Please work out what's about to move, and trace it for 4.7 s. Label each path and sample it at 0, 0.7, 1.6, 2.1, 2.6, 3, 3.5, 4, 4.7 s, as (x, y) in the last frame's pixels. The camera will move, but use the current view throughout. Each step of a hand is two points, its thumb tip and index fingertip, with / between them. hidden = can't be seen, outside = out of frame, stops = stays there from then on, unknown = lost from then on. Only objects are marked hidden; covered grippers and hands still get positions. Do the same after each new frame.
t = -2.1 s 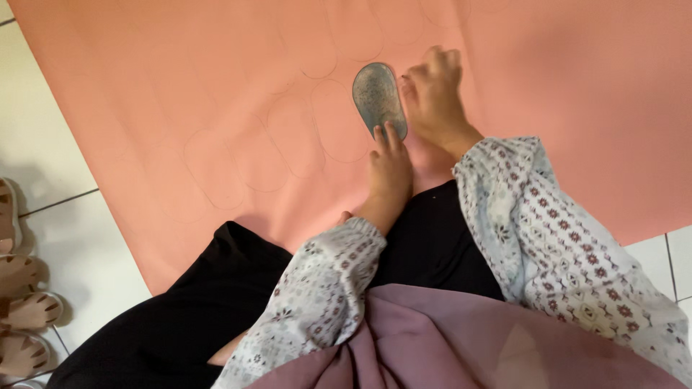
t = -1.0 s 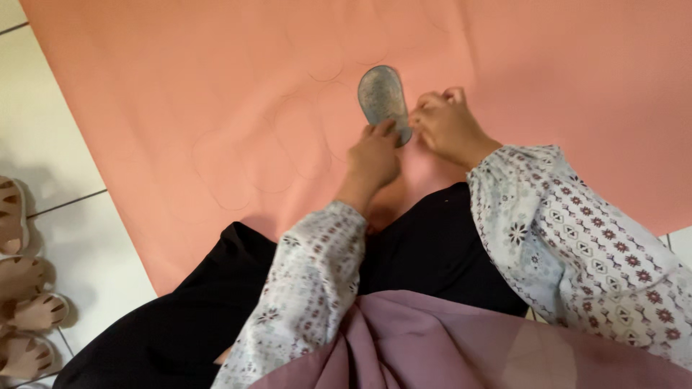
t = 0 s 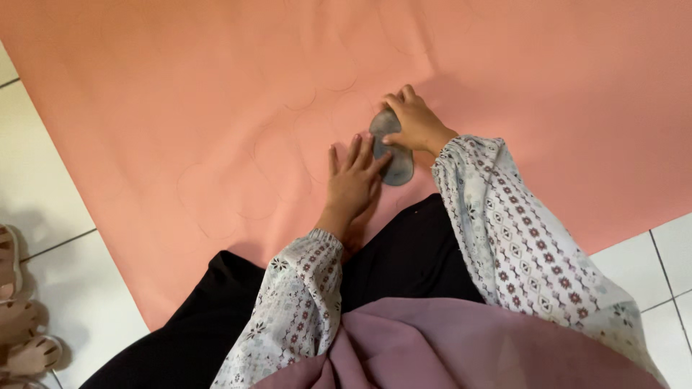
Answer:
gray shoe sole template: (391, 147) (392, 122) (387, 119) (387, 120) (390, 126) (402, 116) (415, 113) (405, 110) (438, 109)
left hand: (380, 177)/(387, 148) (349, 161)/(331, 126) (404, 177)/(396, 138) (409, 183)/(408, 175) (414, 174)/(410, 149) (418, 170)/(413, 139) (400, 140)/(417, 117) (404, 157)/(414, 137) (389, 171)/(383, 137)
right hand: (386, 138)/(386, 98) (409, 167)/(400, 130) (405, 160)/(398, 127) (379, 136)/(381, 143) (372, 96)/(375, 108) (430, 110)/(430, 112) (413, 103)/(425, 114) (401, 60)/(401, 71) (452, 159)/(451, 140)

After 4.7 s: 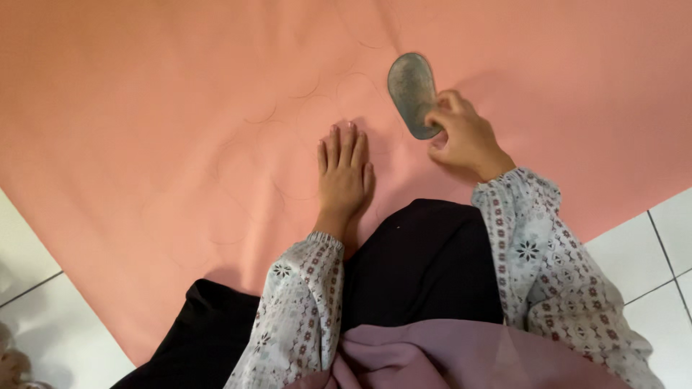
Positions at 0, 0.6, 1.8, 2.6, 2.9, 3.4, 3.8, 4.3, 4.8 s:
gray shoe sole template: (415, 95) (411, 89) (404, 101) (405, 89) (403, 89) (409, 88) (421, 99) (453, 70) (445, 71)
left hand: (371, 165)/(361, 130) (371, 166)/(362, 134) (444, 150)/(432, 124) (410, 120)/(419, 106) (409, 119)/(417, 105) (405, 141)/(413, 111) (408, 156)/(415, 120) (382, 130)/(361, 98) (379, 130)/(360, 98)
right hand: (434, 146)/(432, 127) (429, 134)/(422, 99) (390, 75)/(388, 82) (437, 109)/(430, 111) (428, 111)/(421, 116) (467, 75)/(466, 82) (417, 78)/(423, 44) (463, 125)/(465, 90) (457, 119)/(455, 87)

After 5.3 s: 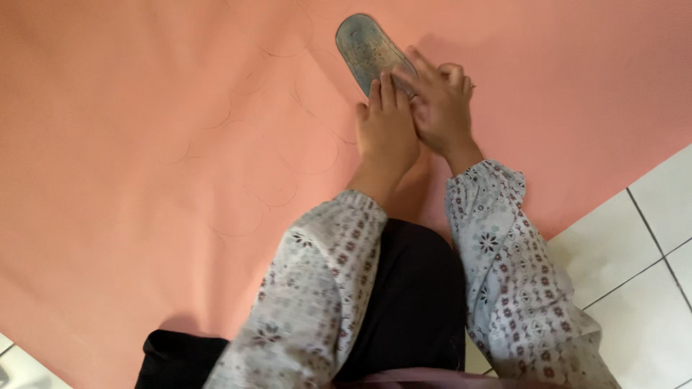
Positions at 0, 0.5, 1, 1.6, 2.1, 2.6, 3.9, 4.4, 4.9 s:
gray shoe sole template: (375, 61) (375, 61) (380, 58) (377, 59) (374, 59) hidden (418, 25) (414, 35) (421, 23)
left hand: (408, 125)/(397, 87) (426, 140)/(423, 119) (410, 131)/(406, 88) (384, 97)/(391, 75) (396, 113)/(397, 81) (388, 136)/(379, 83) (452, 104)/(446, 68) (452, 108)/(451, 95) (445, 93)/(445, 62)
right hand: (416, 96)/(403, 73) (370, 81)/(368, 84) (411, 8)/(400, 1) (409, 65)/(409, 67) (372, 11)/(370, 16) unknown

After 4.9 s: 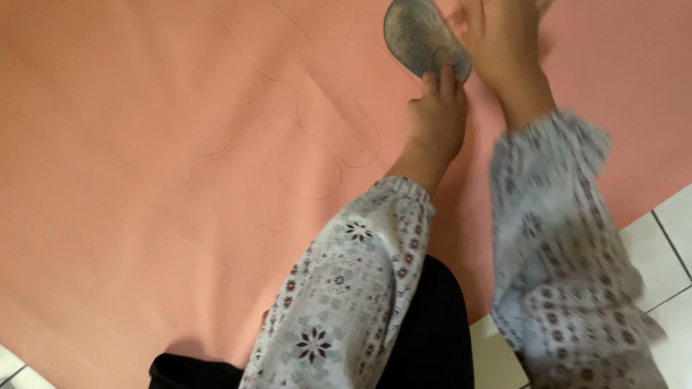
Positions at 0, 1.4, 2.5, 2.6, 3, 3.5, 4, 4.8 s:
gray shoe sole template: (426, 40) (235, 175) (164, 223) (158, 243) (155, 278) (165, 197) (164, 220) (175, 288)
left hand: (453, 111)/(453, 79) (260, 221)/(253, 191) (211, 233)/(180, 208) (206, 252)/(171, 229) (171, 344)/(122, 334) (217, 328)/(188, 303) (209, 319)/(198, 298) (198, 323)/(190, 299)
right hand: (483, 15)/(475, 29) (483, 270)/(486, 255) (272, 249)/(254, 236) (268, 253)/(242, 238) (225, 305)/(198, 287) (220, 226)/(200, 196) (219, 250)/(206, 237) (185, 291)/(145, 254)

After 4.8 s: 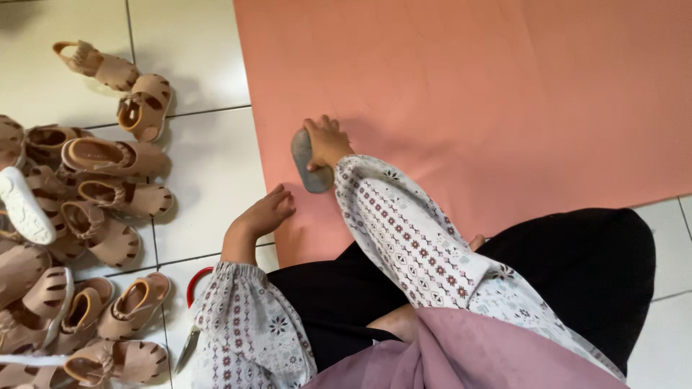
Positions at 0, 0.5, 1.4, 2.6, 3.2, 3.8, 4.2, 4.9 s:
gray shoe sole template: (311, 161) (293, 166) (286, 168) (294, 166) (290, 167) (292, 164) (288, 167) (339, 122)
left hand: (293, 208)/(287, 192) (277, 200)/(274, 187) (256, 203)/(270, 175) (334, 203)/(315, 181) (331, 211)/(315, 190) (277, 155)/(295, 158) (301, 179)/(303, 172) (319, 207)/(320, 192)
right hand: (310, 171)/(307, 124) (311, 197)/(300, 178) (303, 204)/(300, 174) (281, 179)/(285, 188) (289, 127)/(291, 135) (286, 182)/(289, 183) (289, 129)/(288, 137) (347, 156)/(346, 146)

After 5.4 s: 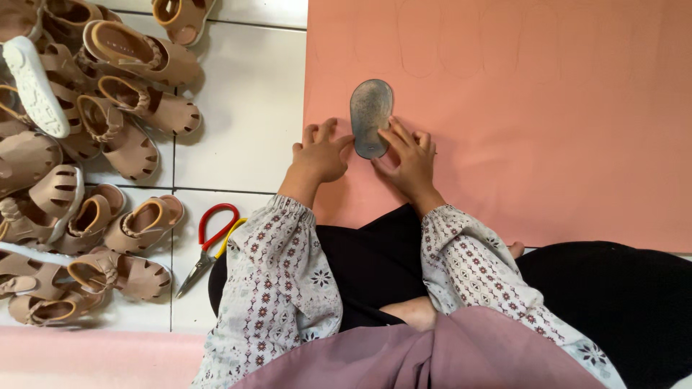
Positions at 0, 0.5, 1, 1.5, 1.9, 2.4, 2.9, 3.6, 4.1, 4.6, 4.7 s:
gray shoe sole template: (371, 119) (369, 117) (371, 116) (373, 118) (374, 113) (373, 114) (404, 140) (411, 121) (404, 123) stops
thin marking pen: (435, 152) (434, 154) hidden hidden hidden hidden hidden (467, 161) stops
left hand: (343, 158)/(352, 139) (340, 162)/(348, 138) (387, 178)/(381, 150) (393, 180)/(383, 153) (386, 150)/(380, 141) (366, 119)/(371, 113) (397, 179)/(392, 149) (355, 153)/(364, 133) (356, 159)/(366, 135) (394, 172)/(399, 147) (403, 179)/(407, 151)
right hand: (372, 162)/(379, 131) (370, 160)/(378, 131) (392, 118)/(386, 121) (371, 79)/(365, 91) (402, 116)/(398, 118) (384, 131)/(380, 136) (408, 128)/(421, 100) (411, 170)/(412, 142) (403, 167)/(410, 142) (407, 163)/(411, 140) (418, 154)/(418, 136)

